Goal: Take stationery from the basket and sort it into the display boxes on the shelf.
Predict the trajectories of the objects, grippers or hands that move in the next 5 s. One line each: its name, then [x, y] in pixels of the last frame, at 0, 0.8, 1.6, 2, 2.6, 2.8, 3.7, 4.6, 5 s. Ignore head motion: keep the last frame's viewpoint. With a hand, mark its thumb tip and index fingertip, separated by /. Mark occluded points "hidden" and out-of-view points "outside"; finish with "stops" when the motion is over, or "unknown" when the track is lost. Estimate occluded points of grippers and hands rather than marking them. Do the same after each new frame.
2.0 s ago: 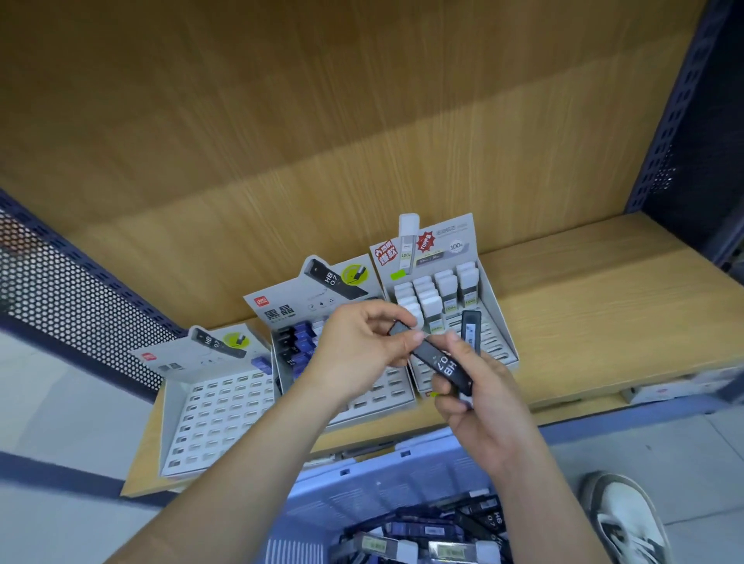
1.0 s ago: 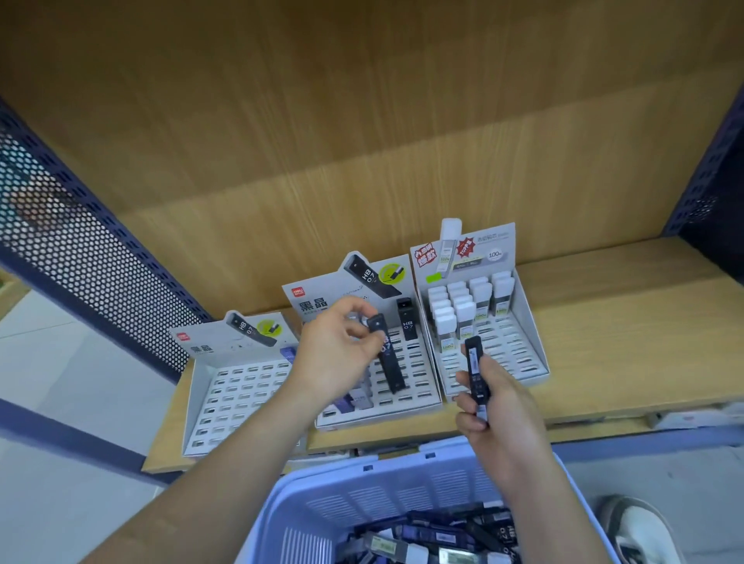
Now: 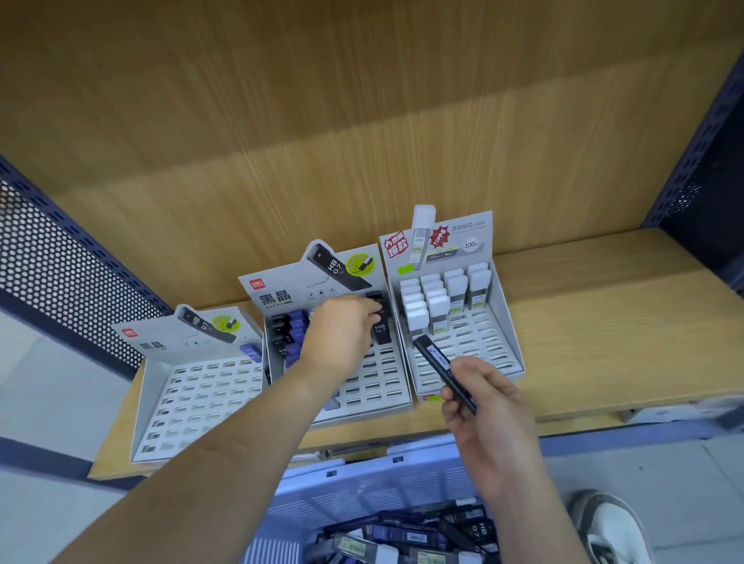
black pencil lead case: [445, 372] [439, 348] [361, 326] [375, 337] [383, 336] stops
clear lead case with white cap: [448, 558] [448, 558] [448, 558] [448, 558] [448, 558] [448, 558] [443, 559] outside outside
left hand: [374, 308]/[372, 313] [408, 367]/[421, 382] [343, 307]/[341, 297] [372, 321]/[371, 307] [379, 318]/[385, 314] [360, 318]/[372, 295] outside outside outside
right hand: [447, 367]/[446, 362] [431, 351]/[428, 355] [431, 387]/[421, 379] [414, 391]/[408, 364] [411, 411]/[399, 374] [418, 406]/[402, 371] outside/[463, 515] outside outside

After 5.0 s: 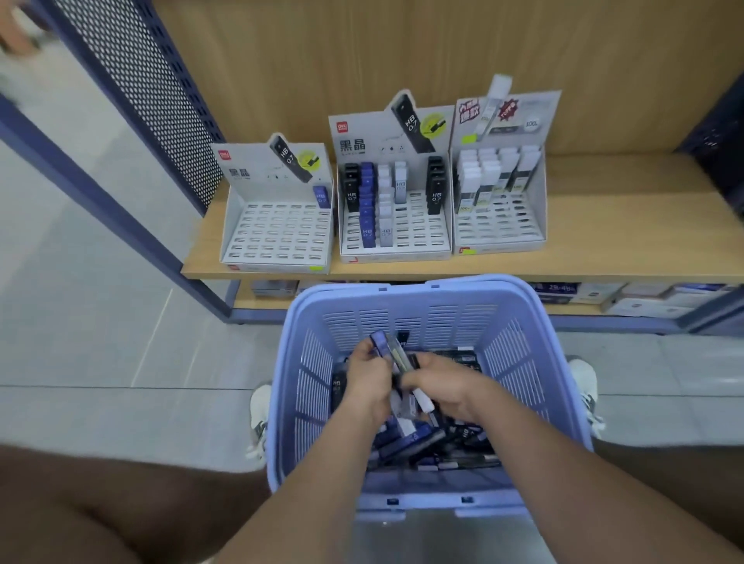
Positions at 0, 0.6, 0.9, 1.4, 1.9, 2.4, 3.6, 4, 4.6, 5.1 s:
blue pencil lead case: [381, 348] [361, 299] [337, 250] [371, 187] [360, 138] [411, 148] [420, 167] [419, 169] hidden hidden
pale grey pencil lead case: hidden [391, 345] [404, 284] [418, 214] [419, 142] [475, 176] [461, 188] [459, 184] [438, 171] [445, 163]
pale grey pencil lead case: hidden hidden hidden hidden hidden hidden hidden hidden [472, 171] [490, 164]
pale grey pencil lead case: hidden hidden hidden hidden hidden hidden [474, 211] [471, 209] [477, 193] [472, 197]
clear lead case with white cap: [409, 374] [431, 350] [437, 308] [428, 243] [449, 159] [491, 202] [480, 212] [477, 210] [481, 197] [493, 190]
black pencil lead case: hidden [442, 405] [431, 360] [412, 288] [444, 206] [473, 240] [468, 250] [467, 248] [469, 237] [470, 233]
left hand: [390, 365]/[398, 345] [360, 300]/[356, 284] [338, 248]/[326, 207] [348, 167]/[354, 149] [347, 118]/[346, 114] [408, 136]/[409, 132] [424, 153]/[422, 154] [402, 160]/[413, 164] [443, 145]/[432, 146] [440, 171]/[440, 167]
right hand: [399, 390]/[389, 380] [391, 377]/[391, 363] [390, 310]/[393, 310] [389, 222]/[385, 229] [419, 158]/[424, 155] [456, 194]/[462, 191] [453, 195]/[446, 198] [450, 195]/[445, 199] [450, 182]/[449, 181] [474, 165]/[468, 172]

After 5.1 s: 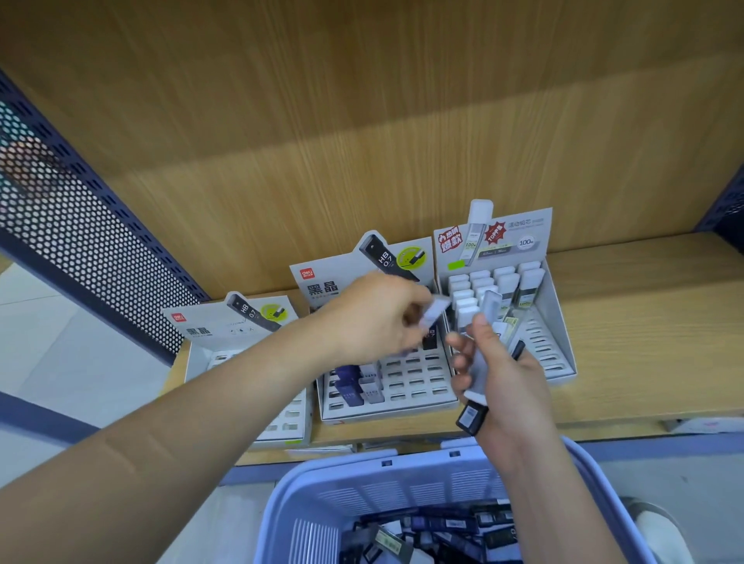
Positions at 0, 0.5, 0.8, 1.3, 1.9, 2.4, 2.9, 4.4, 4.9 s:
pale grey pencil lead case: [430, 316] [418, 310] [381, 291] [386, 326] [386, 329] hidden hidden hidden hidden
pale grey pencil lead case: [487, 314] [455, 340] [476, 353] [473, 352] [458, 354] [434, 342] [455, 338] [388, 339] [387, 339]
pale grey pencil lead case: [471, 358] [466, 359] hidden hidden hidden [467, 372] hidden [469, 355] [455, 351]
clear lead case with white cap: [498, 349] [478, 357] [493, 358] [491, 365] [479, 374] [476, 384] [493, 359] [490, 366] [482, 368]
black pencil lead case: [478, 409] [468, 426] [476, 425] [473, 428] [468, 435] [469, 434] [476, 420] [479, 406] [477, 414]
left hand: [426, 325]/[425, 322] [409, 281]/[414, 279] [370, 269]/[373, 260] [385, 311]/[389, 299] [387, 307]/[388, 307] [425, 342]/[436, 330] [437, 330]/[442, 348] [389, 328]/[390, 328] [384, 311]/[388, 312]
right hand: [467, 318]/[461, 323] [432, 346]/[429, 344] [455, 345]/[450, 341] [451, 347]/[444, 345] [442, 350]/[431, 351] [463, 331]/[424, 338] [457, 332]/[450, 327] [461, 351]/[452, 339] [450, 353]/[454, 342]

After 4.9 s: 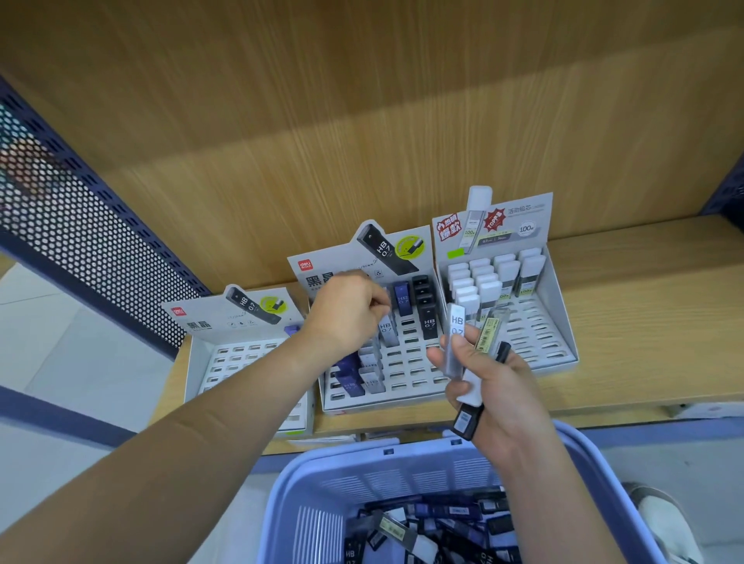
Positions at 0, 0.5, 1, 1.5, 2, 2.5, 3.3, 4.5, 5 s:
pale grey pencil lead case: [455, 340] [400, 326] [265, 329] [280, 335] [283, 333] [285, 323] hidden hidden hidden
clear lead case with white cap: [481, 356] [444, 333] [391, 348] [386, 349] [380, 359] [386, 355] [404, 341] [515, 266] [513, 284]
black pencil lead case: [477, 401] [443, 397] [396, 397] [395, 394] [391, 403] [406, 400] [436, 388] [588, 386] [577, 383]
left hand: [383, 301]/[387, 302] [387, 300]/[391, 295] [247, 320]/[245, 313] [261, 325]/[268, 317] [263, 329]/[276, 324] [267, 318]/[269, 328] [378, 364]/[377, 340] [522, 245]/[515, 235] [516, 269]/[504, 280]
right hand: [449, 342]/[453, 330] [407, 321]/[410, 325] [369, 332]/[353, 326] [376, 332]/[351, 326] [368, 342]/[344, 337] [379, 340]/[355, 339] [390, 332]/[391, 334] [589, 358]/[582, 330] [580, 356]/[571, 330]

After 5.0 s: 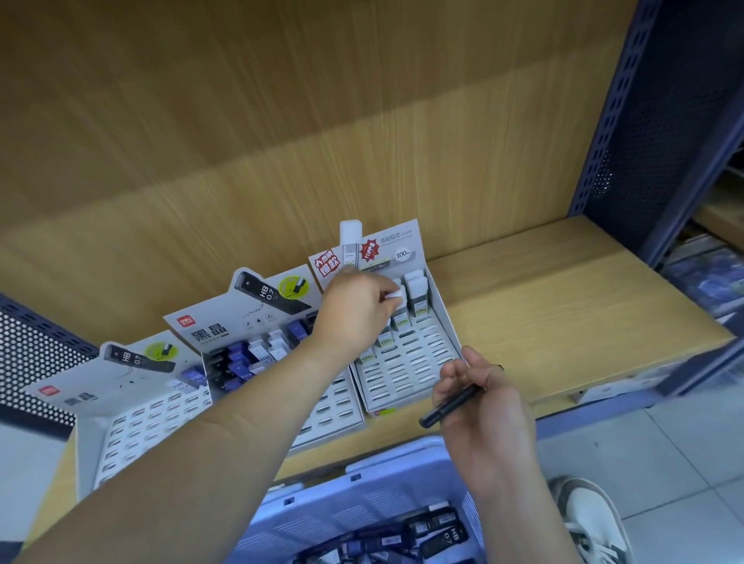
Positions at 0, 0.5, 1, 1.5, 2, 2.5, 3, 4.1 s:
black pencil lead case: [458, 399] [449, 388] [451, 380] [330, 356] [309, 366] [318, 361] [326, 366] [326, 371]
left hand: [397, 294]/[389, 306] [398, 290]/[400, 287] [437, 379]/[420, 379] [295, 353]/[296, 321] [280, 337]/[270, 344] [306, 337]/[305, 340] [308, 346]/[306, 361] outside
right hand: [456, 372]/[450, 347] [443, 356]/[443, 350] [460, 358]/[447, 320] [345, 382]/[348, 361] [336, 373]/[326, 369] [360, 414]/[353, 390] [355, 422]/[356, 392] outside/[395, 553]

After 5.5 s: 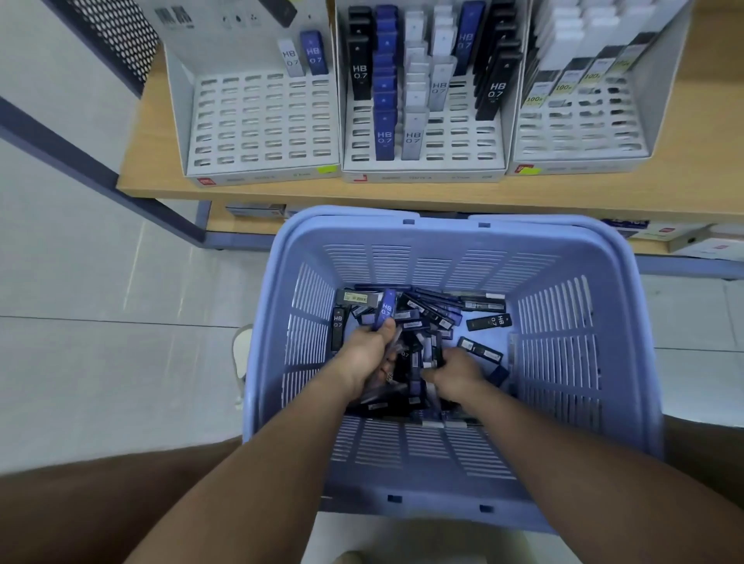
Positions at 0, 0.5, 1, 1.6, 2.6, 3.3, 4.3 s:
blue pencil lead case: [385, 312] [387, 286] [407, 246] [421, 219] [442, 205] [418, 83] outside
bunch of dark and grey lead cases: [432, 358] [435, 308] [482, 312] [525, 265] [482, 245] [501, 159] [589, 137]
left hand: [390, 321]/[396, 341] [400, 294]/[402, 306] [428, 259]/[442, 279] [465, 243]/[480, 271] [453, 212]/[441, 231] [421, 30]/[460, 6] outside
right hand: [420, 373]/[428, 371] [419, 312]/[405, 322] [464, 291]/[462, 310] [483, 222]/[491, 241] [439, 179]/[429, 180] [429, 92]/[461, 111] [620, 57]/[597, 89]

